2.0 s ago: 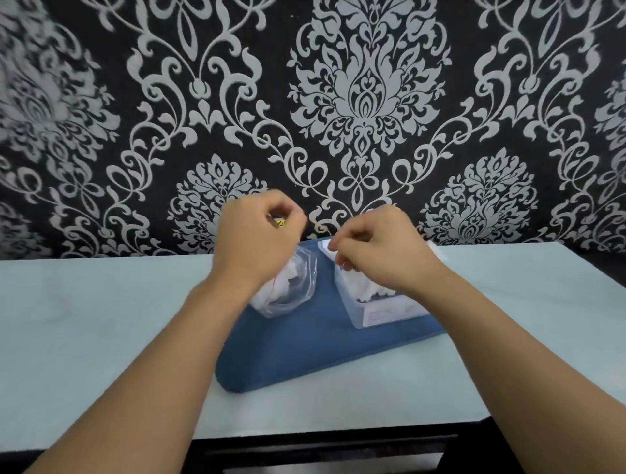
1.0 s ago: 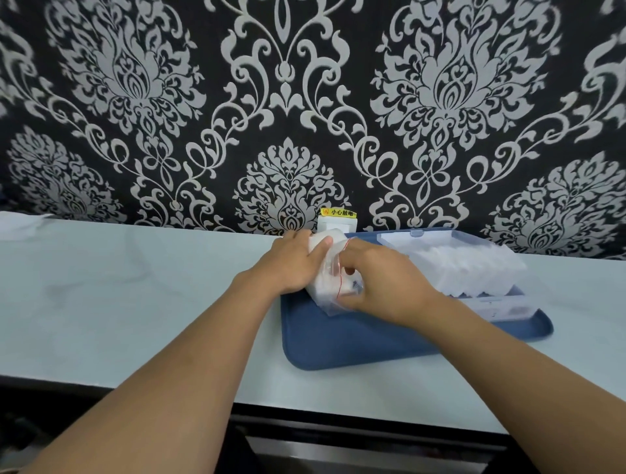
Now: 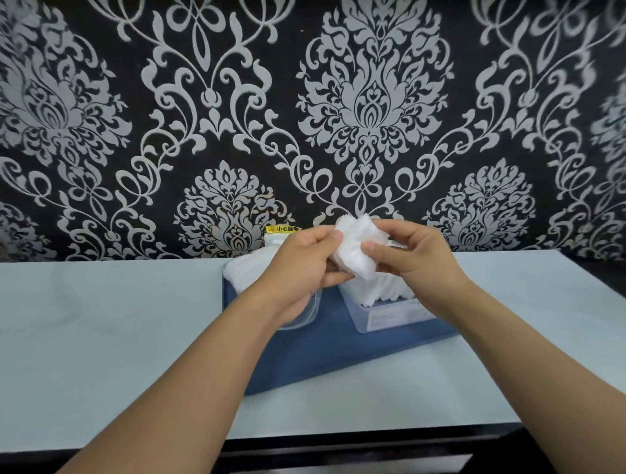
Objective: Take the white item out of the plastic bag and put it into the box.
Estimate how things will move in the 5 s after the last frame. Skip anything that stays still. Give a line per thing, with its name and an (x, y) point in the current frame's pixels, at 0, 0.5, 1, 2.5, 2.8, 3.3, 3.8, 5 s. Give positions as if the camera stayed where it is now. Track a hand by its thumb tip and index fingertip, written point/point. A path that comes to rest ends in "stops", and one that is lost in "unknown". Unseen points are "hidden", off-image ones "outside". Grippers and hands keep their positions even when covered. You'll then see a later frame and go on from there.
stack of white cotton pads: (357, 245) (360, 251) (357, 252) (358, 272) (360, 267) hidden hidden hidden
left hand: (338, 235)/(354, 234) (338, 244)/(355, 239) (354, 224)/(363, 235) (356, 293)/(345, 282) (361, 301)/(346, 275) (354, 300)/(357, 289) (359, 295)/(353, 288) (352, 281)/(352, 280)
right hand: (365, 246)/(360, 226) (371, 248)/(364, 235) (358, 243)/(366, 211) (352, 259)/(360, 278) (354, 276)/(371, 280) (366, 286)/(361, 288) (380, 295)/(387, 304) (370, 271)/(360, 283)

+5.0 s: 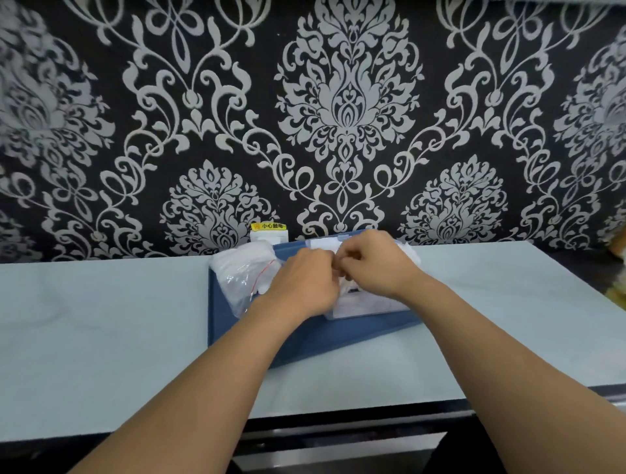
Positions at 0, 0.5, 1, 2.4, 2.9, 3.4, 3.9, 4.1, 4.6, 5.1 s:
clear zip plastic bag: (246, 276) (251, 282) (254, 285) (262, 278) stops
stack of white cotton pads: hidden hidden hidden (317, 232) (349, 235) (368, 229) (389, 235) (406, 261) hidden hidden
left hand: (331, 272)/(332, 272) (247, 271)/(245, 261) (233, 266)/(243, 273) (242, 182)/(238, 189) (362, 215)/(356, 199) (367, 215)/(373, 221) (390, 230)/(374, 223) (391, 282)/(369, 278) (378, 300)/(367, 297) (365, 249)/(365, 252)
right hand: (348, 262)/(339, 274) (281, 290)/(278, 301) (272, 296)/(257, 275) (319, 228)/(307, 225) (355, 208)/(337, 222) (366, 212)/(363, 229) (391, 226)/(385, 237) (402, 248)/(437, 251) (417, 273)/(427, 258) (366, 239)/(361, 262)

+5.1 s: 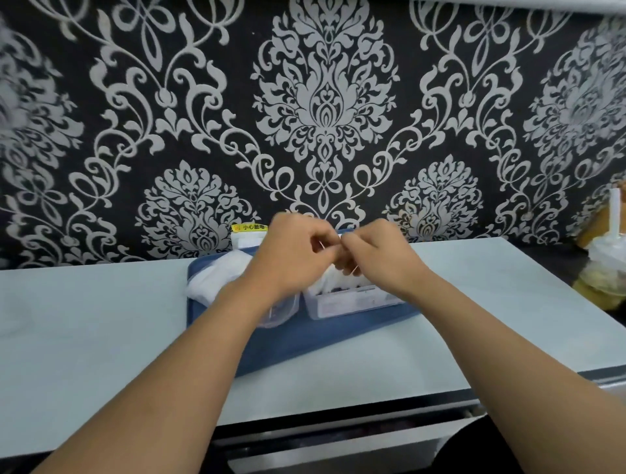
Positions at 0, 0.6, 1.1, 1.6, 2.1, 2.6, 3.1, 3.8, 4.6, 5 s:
clear zip plastic bag: (227, 279) (244, 287) (248, 290) (251, 287) (241, 286) stops
stack of white cotton pads: hidden hidden hidden (263, 289) (307, 237) (327, 235) (334, 228) (377, 258) hidden hidden
left hand: (344, 249)/(345, 252) (230, 265)/(233, 275) (231, 265)/(235, 278) (241, 291)/(240, 271) (247, 211)/(239, 191) (304, 191)/(330, 205) (316, 205)/(335, 224) (372, 293)/(352, 284) (365, 298)/(359, 295) (362, 300)/(354, 296)
right hand: (346, 239)/(342, 262) (258, 294)/(256, 285) (272, 282)/(262, 277) (273, 286)/(268, 280) (302, 248)/(305, 221) (323, 209)/(306, 209) (313, 220)/(318, 237) (371, 249)/(388, 249) (361, 279)/(394, 264) (343, 244)/(363, 288)

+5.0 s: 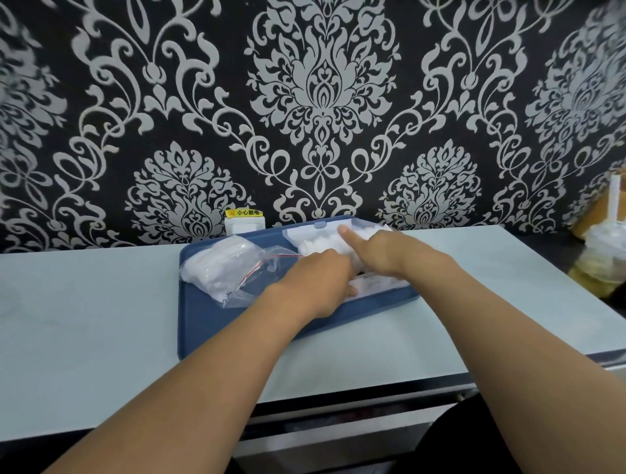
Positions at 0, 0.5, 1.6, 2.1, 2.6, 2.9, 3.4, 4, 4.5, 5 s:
stack of white cotton pads: hidden hidden hidden (234, 287) (321, 224) (329, 231) (349, 225) (358, 226) (359, 250) hidden
left hand: (356, 285)/(348, 282) (186, 215)/(194, 229) (188, 256)/(207, 259) (187, 253)/(203, 260) (202, 181)/(198, 186) (317, 172)/(318, 177) (337, 216)/(351, 201) (350, 208)/(350, 191) (330, 257)/(334, 240) (335, 263)/(337, 265)
right hand: (338, 229)/(357, 274) (281, 276)/(250, 286) (221, 295)/(227, 287) (223, 295)/(229, 292) (318, 221)/(309, 212) (320, 210)/(296, 207) (366, 184)/(333, 216) (361, 222)/(351, 228) (356, 257)/(380, 244) (350, 263)/(376, 241)

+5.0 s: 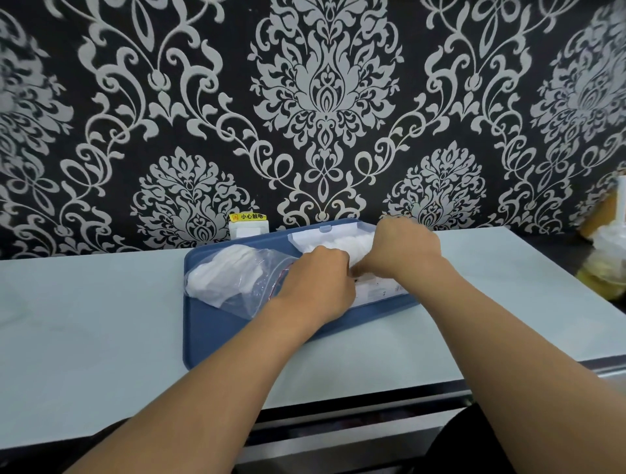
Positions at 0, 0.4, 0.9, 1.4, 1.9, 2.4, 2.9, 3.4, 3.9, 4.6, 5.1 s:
clear zip plastic bag: (238, 280) (238, 280) (238, 280) (220, 298) (228, 283) (232, 282) (234, 278) (239, 282) (248, 269) (228, 269) (228, 269)
stack of white cotton pads: hidden hidden hidden hidden hidden hidden hidden (233, 289) (308, 251) (342, 236) (343, 234)
left hand: (340, 268)/(343, 269) (335, 272)/(337, 277) (176, 209)/(182, 210) (223, 253)/(214, 275) (212, 258)/(201, 279) (213, 252)/(199, 273) (206, 247)/(203, 267) (206, 249)/(205, 268) (199, 239)/(190, 264) (330, 196)/(349, 198) (341, 227)/(355, 221)
right hand: (355, 267)/(381, 245) (355, 260)/(363, 278) (269, 251)/(255, 264) (268, 305)/(260, 317) (250, 291)/(220, 289) (248, 288)/(240, 283) (235, 296)/(230, 280) (229, 301)/(229, 290) (312, 243)/(304, 235) (337, 200)/(318, 214) (352, 222)/(340, 216)

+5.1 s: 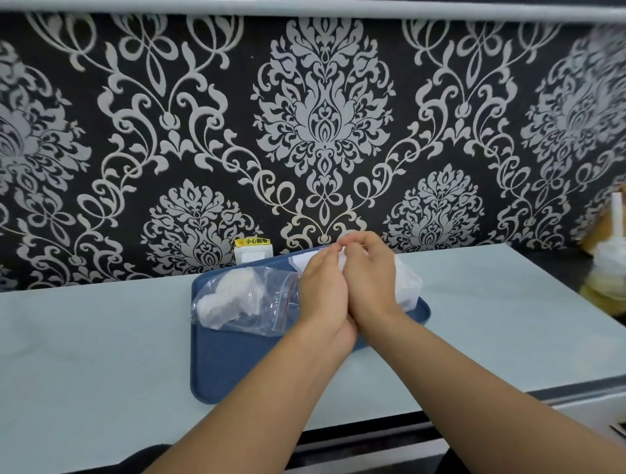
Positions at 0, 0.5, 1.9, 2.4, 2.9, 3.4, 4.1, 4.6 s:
clear zip plastic bag: (246, 300) (246, 300) (246, 300) (246, 300) (233, 303) (229, 301) (240, 296) (252, 319)
stack of white cotton pads: hidden hidden hidden hidden hidden hidden (257, 304) (365, 257)
left hand: (340, 253)/(354, 246) (327, 243)/(349, 251) (327, 304)/(331, 318) (323, 274)/(344, 268) (206, 283)/(195, 312) (207, 290)/(212, 308) (207, 290)/(208, 303) (289, 230)/(291, 229)
right hand: (350, 248)/(339, 243) (335, 266)/(334, 267) (358, 287)/(344, 305) (339, 275)/(329, 295) (265, 315)/(242, 315) (254, 305)/(241, 315) (243, 310)/(276, 311) (359, 254)/(356, 252)

